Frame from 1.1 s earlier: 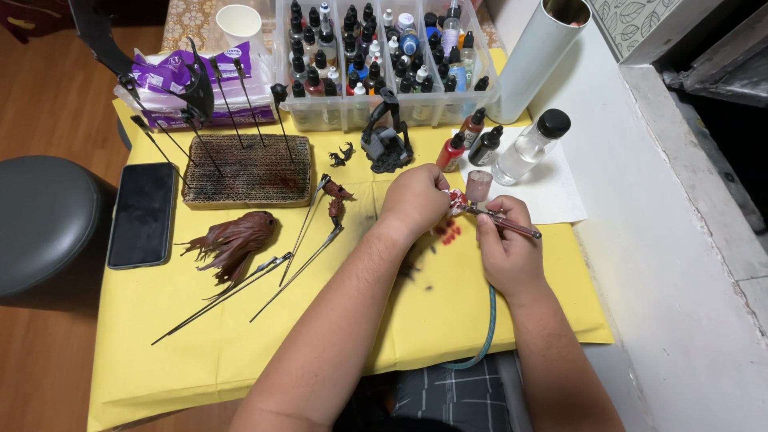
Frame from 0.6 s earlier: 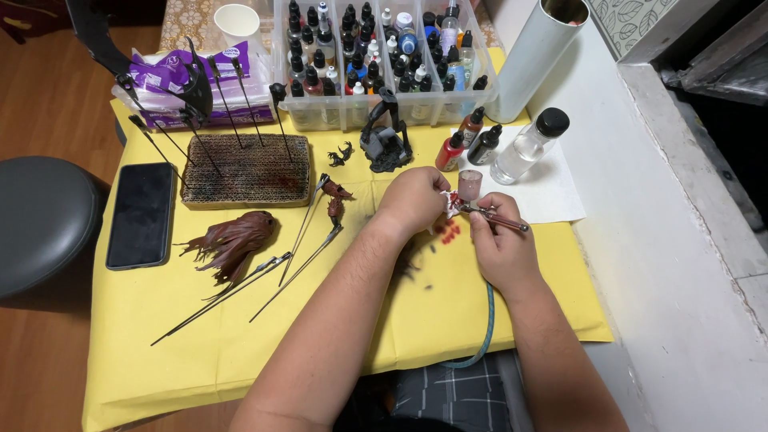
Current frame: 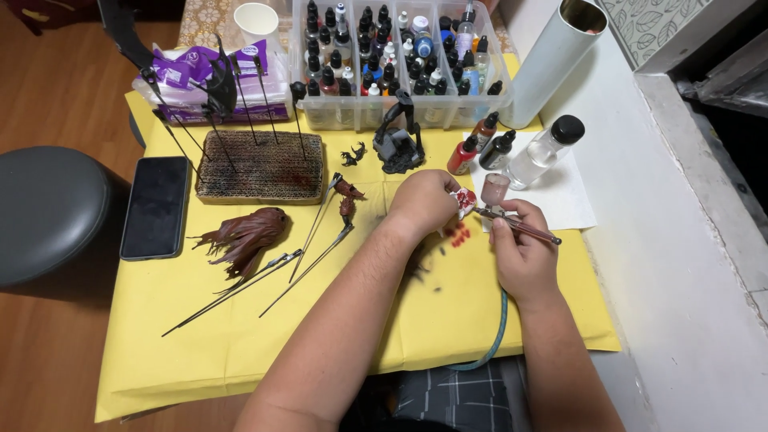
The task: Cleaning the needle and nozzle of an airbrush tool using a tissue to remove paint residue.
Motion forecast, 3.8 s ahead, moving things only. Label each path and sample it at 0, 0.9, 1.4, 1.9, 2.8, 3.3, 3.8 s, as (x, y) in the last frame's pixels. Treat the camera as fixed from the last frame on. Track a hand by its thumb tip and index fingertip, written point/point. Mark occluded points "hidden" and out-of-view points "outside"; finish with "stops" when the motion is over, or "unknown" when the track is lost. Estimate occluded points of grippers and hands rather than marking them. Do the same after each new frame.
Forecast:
airbrush with paint cup and teal hose: (510, 220) (500, 219) (503, 217) (509, 215) (583, 248) (557, 249) (578, 255)
crumpled red-stained tissue: (464, 200) (462, 201) (463, 199) (465, 200) (463, 193) (433, 213) (432, 222)
left hand: (454, 210)/(459, 203) (454, 209)/(458, 204) (454, 210)/(457, 204) (452, 209)/(458, 202) (453, 197)/(459, 188) (418, 221)/(423, 222) (420, 226)/(413, 226)
right hand: (501, 220)/(499, 206) (493, 218)/(494, 211) (496, 217)/(497, 209) (501, 214)/(499, 204) (569, 241)/(577, 225) (545, 246)/(549, 230) (565, 248)/(573, 233)

